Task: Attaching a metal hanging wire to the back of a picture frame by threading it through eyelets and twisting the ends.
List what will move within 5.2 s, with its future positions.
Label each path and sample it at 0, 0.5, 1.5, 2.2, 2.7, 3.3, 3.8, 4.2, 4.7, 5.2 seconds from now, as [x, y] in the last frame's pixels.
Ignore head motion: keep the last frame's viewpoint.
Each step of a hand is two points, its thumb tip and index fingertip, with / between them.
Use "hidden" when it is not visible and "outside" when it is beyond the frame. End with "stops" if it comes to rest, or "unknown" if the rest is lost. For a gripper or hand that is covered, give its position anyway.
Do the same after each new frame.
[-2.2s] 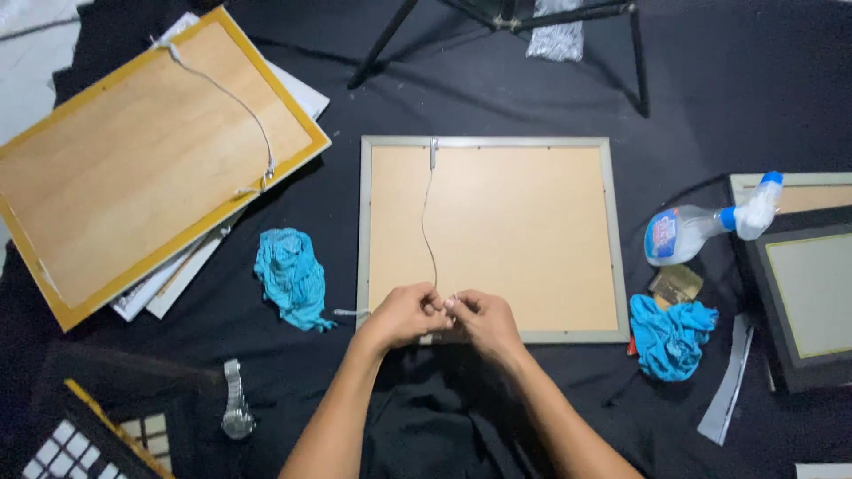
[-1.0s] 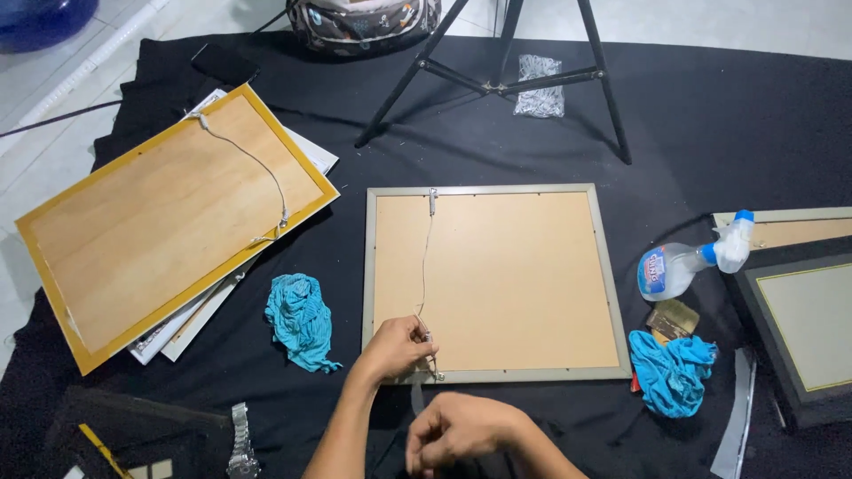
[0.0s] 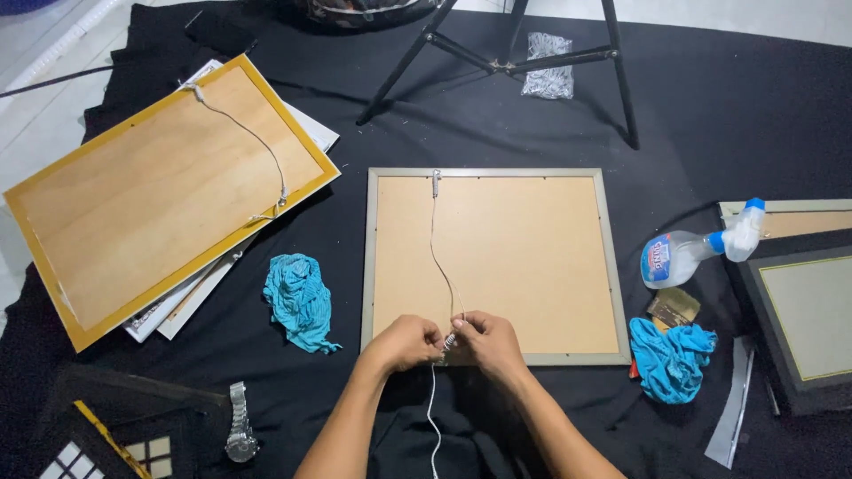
left hand: [442, 357]/[437, 353] [442, 348]/[438, 344] [445, 341]/[439, 341] [380, 278]/[380, 300] [454, 344]/[445, 343] [443, 338]/[428, 338] [377, 269]/[369, 244] [451, 343]/[448, 334] [449, 339]/[440, 338] [441, 343]/[430, 345]

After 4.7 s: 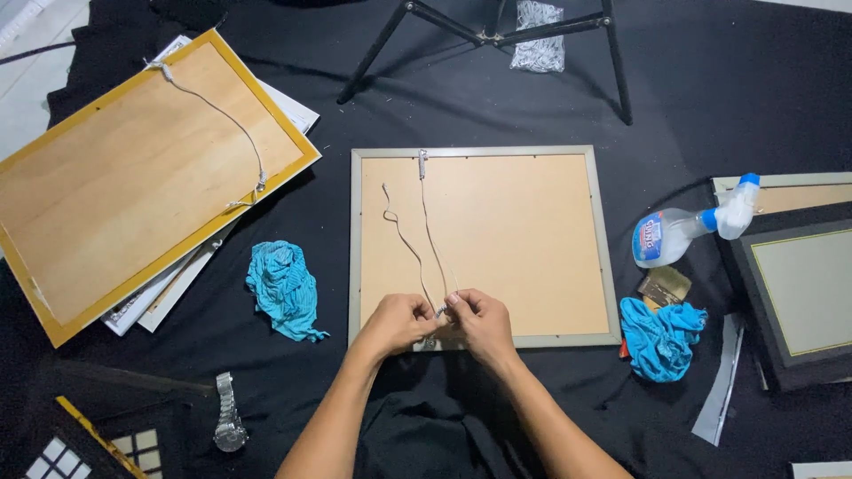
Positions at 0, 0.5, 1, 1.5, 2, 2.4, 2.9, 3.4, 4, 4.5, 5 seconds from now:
left hand: [438, 326]/[430, 324] [430, 330]/[419, 332] [409, 287]/[413, 278] [440, 329]/[432, 328] [436, 324]/[423, 326] [421, 319]/[422, 327] [422, 306]/[423, 299] [439, 324]/[430, 328] [423, 309]/[421, 313] [437, 326]/[437, 323] [444, 321]/[437, 320]
right hand: [452, 297]/[447, 308] [436, 315]/[438, 319] [446, 310]/[445, 311] [445, 308]/[445, 310] [439, 319]/[438, 312] [446, 313]/[444, 315] [447, 312]/[448, 309] [446, 310]/[447, 306] [455, 307]/[454, 306] [452, 307]/[453, 305] [447, 306]/[450, 305]

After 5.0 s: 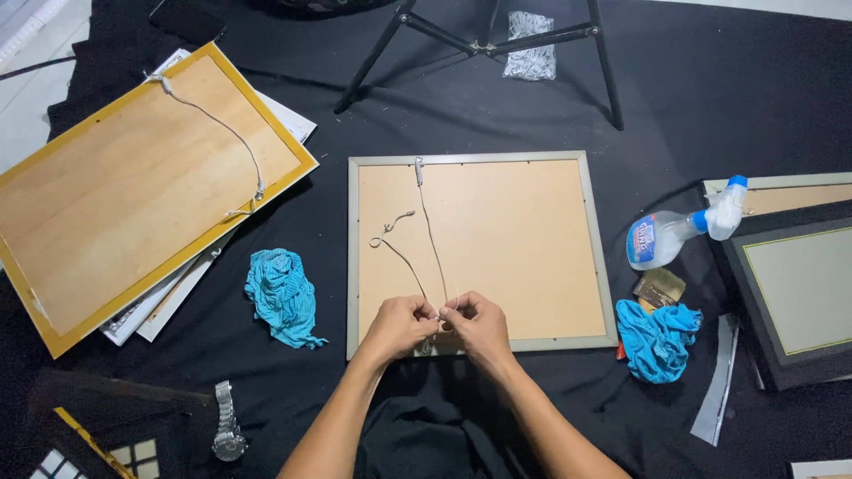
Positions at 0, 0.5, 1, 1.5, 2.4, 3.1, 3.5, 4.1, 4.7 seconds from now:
thin gray hanging wire of the silver frame: [443, 285] [438, 286] [435, 285] [429, 291] [444, 292] [431, 296] [442, 312] [442, 297] [448, 313]
left hand: [441, 326]/[434, 325] [436, 322]/[432, 326] [431, 321]/[427, 325] [438, 335]/[426, 345] [428, 314]/[431, 303] [437, 329]/[430, 335] [349, 274]/[354, 288] [441, 323]/[438, 322] [356, 271]/[360, 276]
right hand: [443, 311]/[446, 309] [438, 317]/[442, 311] [435, 320]/[440, 314] [437, 322]/[436, 318] [443, 316]/[444, 314] [443, 321]/[442, 317] [456, 320]/[451, 316] [447, 314]/[447, 311] [463, 319]/[461, 318]

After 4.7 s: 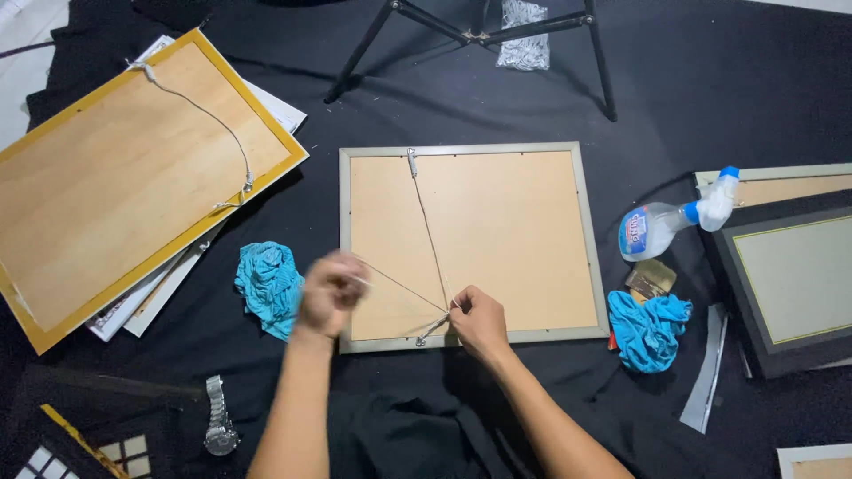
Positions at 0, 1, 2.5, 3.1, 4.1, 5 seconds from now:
thin gray hanging wire of the silver frame: [441, 306] [431, 290] [434, 295] [433, 308] stops
left hand: [347, 264]/[351, 270] [426, 310]/[417, 319] [435, 322]/[419, 331] [403, 278]/[405, 270] [254, 247]/[260, 237] [432, 314]/[419, 327]
right hand: [456, 313]/[453, 311] [439, 312]/[436, 307] [445, 308]/[442, 305] [443, 309]/[444, 307] [463, 308]/[460, 305] [445, 303]/[451, 297]

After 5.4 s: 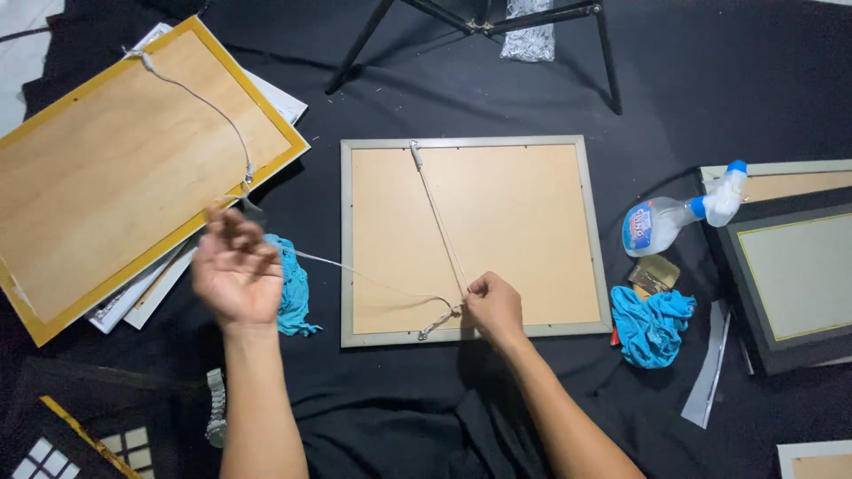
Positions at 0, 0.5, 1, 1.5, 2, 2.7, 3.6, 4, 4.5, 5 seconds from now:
thin gray hanging wire of the silver frame: [445, 301] [440, 290] [438, 305] [441, 292] [447, 298] [448, 296] [433, 308] [439, 307] [435, 294] [420, 299]
left hand: [209, 237]/[215, 209] [447, 312]/[444, 302] [434, 302]/[412, 319] [436, 315]/[430, 313] [333, 262]/[346, 263] [445, 312]/[444, 302] [371, 273]/[393, 271] [243, 216]/[247, 204] [433, 302]/[433, 305] [416, 285]/[419, 290]
right hand: [471, 299]/[471, 294] [449, 291]/[454, 286] [442, 293]/[447, 287] [452, 287]/[457, 283] [464, 289]/[468, 284] [458, 287]/[462, 284] [455, 291]/[459, 292] [463, 289]/[464, 289] [449, 277]/[454, 266] [431, 325]/[439, 334]

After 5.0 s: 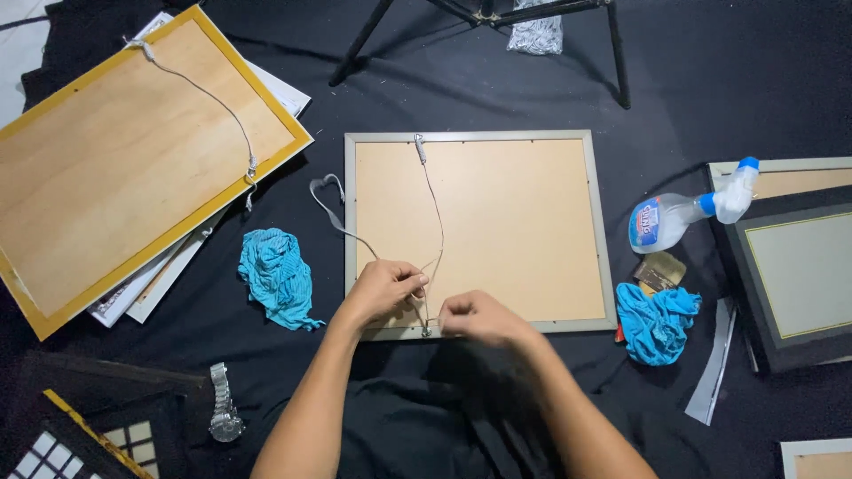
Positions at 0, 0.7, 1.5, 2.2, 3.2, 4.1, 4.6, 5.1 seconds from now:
thin gray hanging wire of the silver frame: [426, 295] [489, 270] [414, 262] [441, 265] [699, 237] [315, 258] [327, 246] [379, 171]
left hand: [422, 281]/[425, 286] [455, 323]/[456, 325] [407, 242]/[430, 248] [419, 287]/[415, 269] [476, 339]/[475, 280] [281, 211]/[290, 203] [305, 206]/[317, 195] [362, 241]/[336, 228]
right hand: [437, 321]/[445, 330] [614, 285]/[587, 222] [424, 329]/[420, 317] [465, 277]/[456, 274] [823, 286]/[785, 258] [445, 385]/[450, 372] [481, 273]/[480, 272] [565, 260]/[580, 239]

